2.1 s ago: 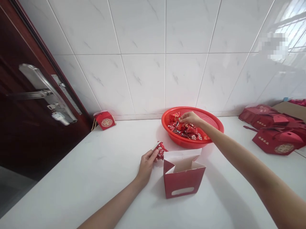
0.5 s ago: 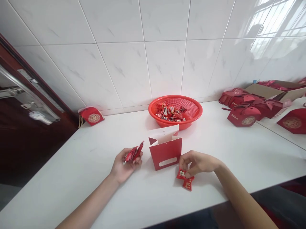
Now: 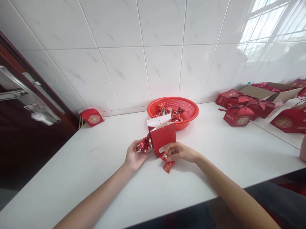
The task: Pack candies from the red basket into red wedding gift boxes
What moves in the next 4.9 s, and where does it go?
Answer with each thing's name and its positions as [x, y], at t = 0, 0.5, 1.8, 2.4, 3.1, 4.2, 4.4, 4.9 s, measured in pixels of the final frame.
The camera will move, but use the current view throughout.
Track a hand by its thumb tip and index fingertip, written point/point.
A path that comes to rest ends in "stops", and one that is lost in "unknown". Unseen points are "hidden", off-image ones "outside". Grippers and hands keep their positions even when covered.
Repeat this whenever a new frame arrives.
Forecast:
large red and white candy packet: [143, 145] [139, 160] [157, 161] [157, 164] [160, 162] [157, 157] [157, 158] [158, 148]
long red candy with pink end: hidden hidden [157, 146] [151, 149] [154, 151] [149, 148] stops
small orange-red candy with gold lettering: [168, 166] [160, 163] [169, 153] [169, 164] [164, 148] [168, 152] [167, 150] [168, 146]
small dark red candy: [164, 157] [161, 152] hidden hidden hidden hidden hidden hidden
left hand: [143, 141]/[146, 141] [140, 151]/[144, 155] [157, 154]/[159, 158] [157, 155]/[161, 163] [161, 161]/[162, 160] [155, 153]/[158, 156] [154, 150]/[155, 161] [153, 152]/[144, 138]
right hand: [167, 162]/[167, 156] [164, 156]/[164, 152] [167, 155]/[172, 150] [166, 168]/[160, 159] [156, 152]/[163, 151] [159, 158]/[166, 157] [159, 155]/[168, 155] [162, 149]/[169, 149]

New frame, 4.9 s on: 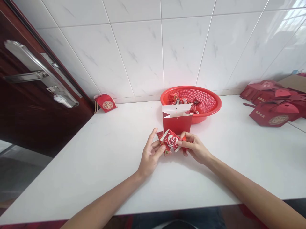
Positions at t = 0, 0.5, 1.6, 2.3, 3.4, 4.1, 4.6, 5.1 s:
large red and white candy packet: [171, 141] [173, 142] [178, 139] [178, 138] [175, 142] [175, 143] [171, 146] [163, 145]
long red candy with pink end: [161, 137] [159, 143] [171, 159] [171, 154] [163, 144] [164, 146] [161, 150] [150, 148]
small orange-red candy with gold lettering: [183, 140] hidden [186, 139] [187, 139] hidden [184, 143] [182, 145] [180, 147]
left hand: [166, 144]/[156, 128] [168, 146]/[164, 144] [176, 154]/[173, 165] [173, 149]/[172, 162] [161, 140]/[162, 134] [163, 142]/[164, 143] [168, 144]/[171, 146] [159, 140]/[157, 149]
right hand: [177, 142]/[183, 143] [175, 148]/[176, 144] [176, 148]/[182, 140] [177, 145]/[182, 140] [175, 146]/[178, 144] [174, 149]/[178, 145] [172, 151]/[173, 147] [178, 151]/[171, 145]

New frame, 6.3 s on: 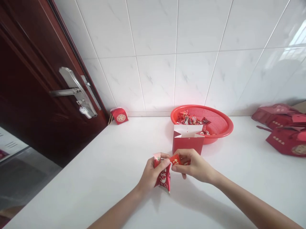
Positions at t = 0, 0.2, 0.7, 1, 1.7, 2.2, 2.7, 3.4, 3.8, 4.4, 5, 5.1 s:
large red and white candy packet: [164, 177] [161, 175] [160, 174] [162, 178] [164, 181] [160, 183] [157, 179] [159, 174] [158, 173] [160, 171] stops
long red candy with pink end: [157, 160] [154, 159] [154, 159] [156, 162] [158, 163] [153, 163] [150, 158] [148, 158] [147, 158] [149, 158] [149, 160] [151, 161]
small orange-red candy with gold lettering: [175, 160] [172, 158] [169, 148] [169, 151] [171, 153] [169, 157] [165, 151] [162, 148] [161, 147] [161, 146] [162, 147] [163, 147]
small dark red candy: [185, 161] [179, 158] [180, 149] [181, 152] [180, 161] [183, 163] [182, 155] [172, 155] [170, 155] [168, 160] [169, 157] [169, 157]
left hand: [170, 157]/[169, 162] [168, 155]/[167, 160] [166, 157]/[168, 157] [169, 159]/[171, 164] [171, 161]/[165, 172] [167, 162]/[164, 171] [163, 157]/[160, 165] [162, 154]/[160, 162] [162, 153]/[160, 162] [161, 153]/[161, 161] [162, 155]/[162, 163] [161, 155]/[162, 164]
right hand: [170, 171]/[175, 167] [169, 165]/[173, 164] [166, 151]/[171, 158] [163, 153]/[171, 154] [167, 155]/[173, 155] [169, 155]/[174, 161] [186, 160]/[174, 154] [171, 159]/[172, 155] [171, 159]/[170, 154] [169, 161]/[165, 163] [168, 156]/[170, 161] [167, 156]/[170, 161]

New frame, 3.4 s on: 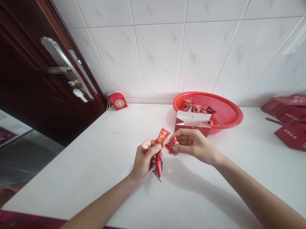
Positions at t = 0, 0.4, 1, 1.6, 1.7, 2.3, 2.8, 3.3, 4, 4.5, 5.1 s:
small dark red candy: [173, 145] [171, 144] [168, 149] [170, 147] [169, 147] [170, 148] [168, 145] [169, 145] [166, 145] stops
right hand: [172, 149]/[172, 144] [172, 149]/[170, 144] [169, 150]/[165, 152] [168, 146]/[170, 150] [167, 146]/[170, 150] [165, 156]/[168, 147] [166, 150]/[166, 146] [164, 149]/[165, 147] [167, 144]/[165, 145] [169, 140]/[166, 143] [166, 143]/[165, 143]

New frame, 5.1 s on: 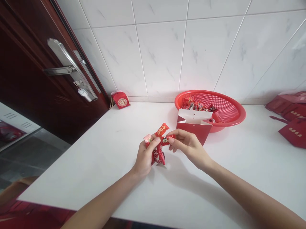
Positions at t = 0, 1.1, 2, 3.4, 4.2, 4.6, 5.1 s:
large red and white candy packet: [159, 156] [160, 149] [191, 102] [196, 118] [197, 104] [193, 109] [190, 110]
long red candy with pink end: [148, 140] [147, 140] [152, 151] [170, 121] stops
small orange-red candy with gold lettering: [162, 130] [171, 151] [204, 122] [211, 128] [213, 119] hidden hidden
small dark red candy: [167, 140] [170, 146] [208, 113] [209, 122] [211, 112] [205, 118] [202, 117]
left hand: [162, 137]/[158, 144] [161, 133]/[161, 140] [157, 133]/[161, 142] [185, 121]/[182, 122] [187, 120]/[184, 124] stops
right hand: [167, 139]/[166, 140] [172, 144]/[170, 144] [208, 115]/[205, 115] [209, 121]/[210, 127] [213, 112]/[209, 116] [207, 116]/[202, 118] [205, 117]/[200, 120]

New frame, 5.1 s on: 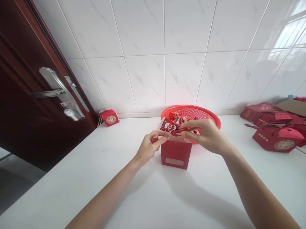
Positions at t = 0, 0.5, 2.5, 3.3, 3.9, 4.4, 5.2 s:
large red and white candy packet: [169, 127] [171, 129] [181, 122] [192, 117] [190, 118] [188, 121] [187, 124]
long red candy with pink end: [155, 139] [155, 139] [148, 137] [174, 129] [176, 133] [180, 137] hidden
left hand: [169, 136]/[169, 138] [169, 136]/[168, 139] [146, 117]/[156, 127] [183, 128]/[180, 128] [177, 134]/[181, 135] [179, 138]/[178, 142] [175, 137]/[176, 142]
right hand: [182, 132]/[179, 135] [185, 133]/[180, 136] [197, 123]/[192, 124] [209, 117]/[205, 118] [207, 117]/[203, 120] [205, 120]/[200, 123] [203, 121]/[199, 125]

